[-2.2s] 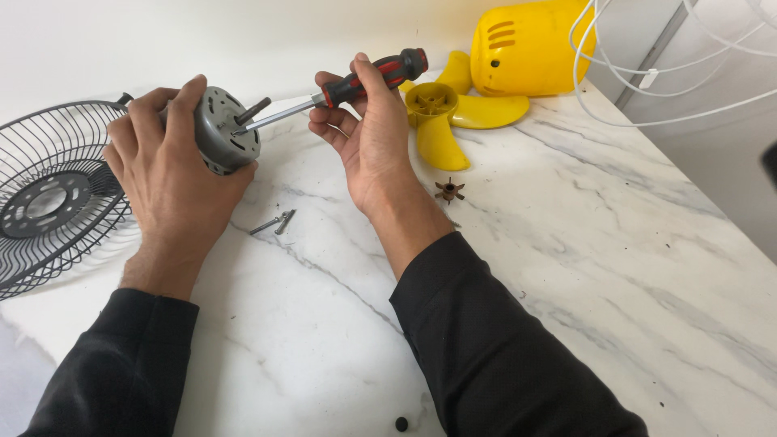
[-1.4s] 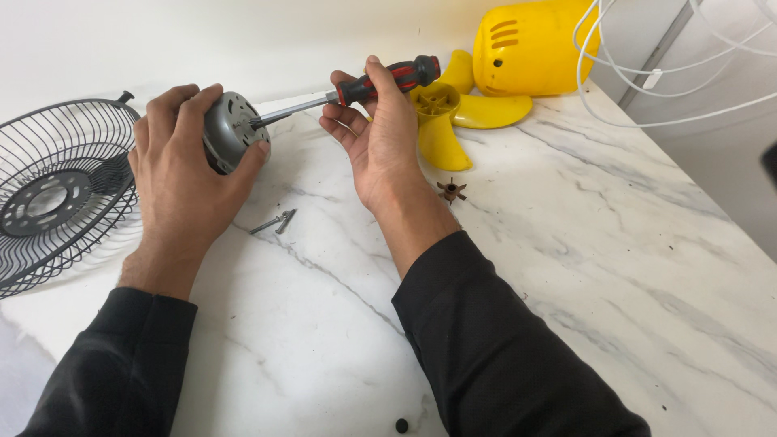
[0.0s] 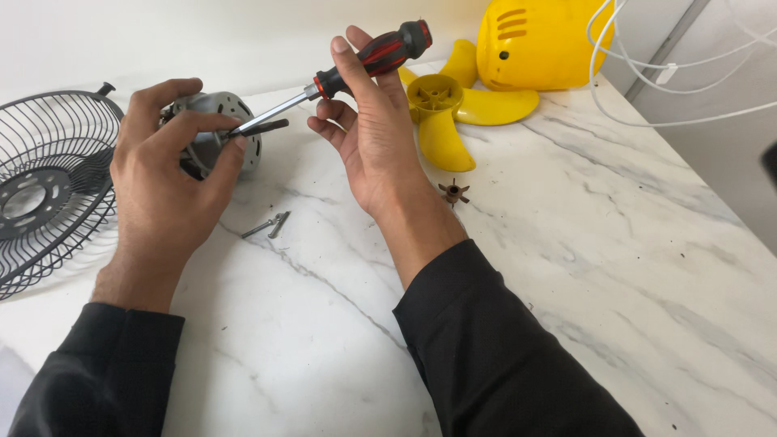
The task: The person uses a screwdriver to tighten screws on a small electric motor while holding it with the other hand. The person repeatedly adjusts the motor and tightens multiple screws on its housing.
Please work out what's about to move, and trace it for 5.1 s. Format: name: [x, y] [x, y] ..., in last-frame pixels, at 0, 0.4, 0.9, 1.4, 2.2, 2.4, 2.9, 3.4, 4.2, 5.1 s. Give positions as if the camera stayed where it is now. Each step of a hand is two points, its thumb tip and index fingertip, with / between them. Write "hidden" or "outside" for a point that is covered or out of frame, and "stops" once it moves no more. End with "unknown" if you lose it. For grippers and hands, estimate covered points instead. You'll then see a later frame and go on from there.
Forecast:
red and black screwdriver: [333, 83] [335, 81] [333, 80] [329, 72] [327, 63] [329, 64] [329, 60] [328, 59] [333, 65] [332, 64]
left hand: [236, 147]/[227, 132] [230, 152]/[226, 133] [229, 147]/[222, 133] [223, 147]/[226, 127] [223, 138]/[220, 121] [227, 139]/[225, 116] [229, 135]/[221, 130] [224, 136]/[224, 124] [222, 134]/[226, 115] [228, 135]/[224, 125]
right hand: [338, 51]/[345, 34] [353, 47]/[335, 50] [325, 54]/[337, 63] [331, 63]/[344, 56] [357, 54]/[338, 58] [353, 64]/[345, 56] [358, 58]/[340, 49] [357, 64]/[346, 43] [351, 66]/[349, 55] [352, 60]/[341, 49]

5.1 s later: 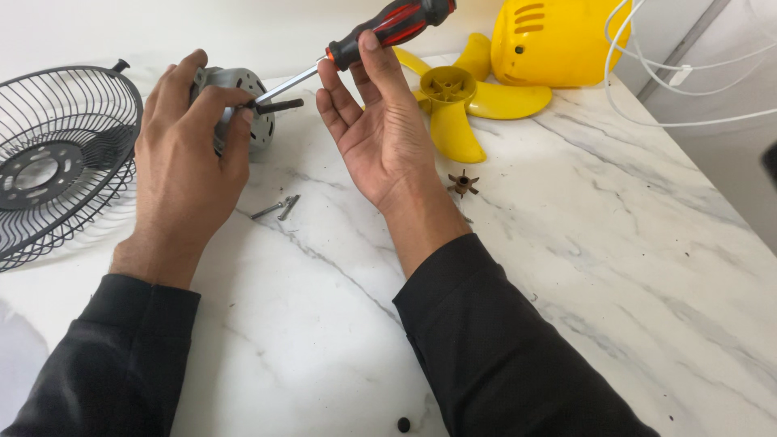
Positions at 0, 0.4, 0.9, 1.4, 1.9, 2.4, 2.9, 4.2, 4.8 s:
grey metal electric motor: [233, 112] [236, 108] [229, 108] [233, 100] [233, 92] [232, 116] stops
red and black screwdriver: [347, 51] [349, 53] [344, 46] [349, 49] [354, 37] [342, 71] [344, 66] [349, 65] [344, 83]
left hand: [242, 117]/[239, 107] [233, 119]/[237, 102] [237, 111]/[241, 98] [235, 109]/[243, 102] [237, 96]/[232, 92] [245, 123]/[239, 109] [237, 123]/[234, 113] [254, 128]/[236, 91] [247, 117]/[240, 94]
right hand: [368, 47]/[357, 37] [376, 49]/[359, 40] [365, 46]/[363, 35] [374, 30]/[364, 34] [385, 30]/[363, 26] [363, 57]/[362, 56] [365, 53]/[361, 51] [368, 54]/[370, 42] [350, 68]/[360, 38]

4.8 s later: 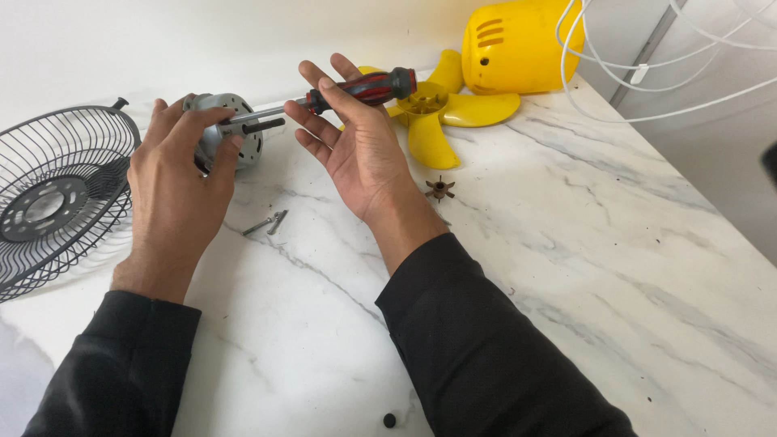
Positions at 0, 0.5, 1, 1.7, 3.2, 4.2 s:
red and black screwdriver: [323, 100] [331, 104] [330, 99] [332, 102] [317, 81] [322, 80]
left hand: [235, 136]/[228, 115] [234, 137]/[226, 122] [233, 138]/[230, 126] [235, 143]/[227, 118] [235, 144]/[228, 127] [229, 148]/[224, 134]
right hand: [326, 85]/[335, 57] [335, 84]/[340, 64] [354, 61]/[331, 60] [349, 60]/[335, 69] [340, 71]/[339, 60] [347, 69]/[357, 55]

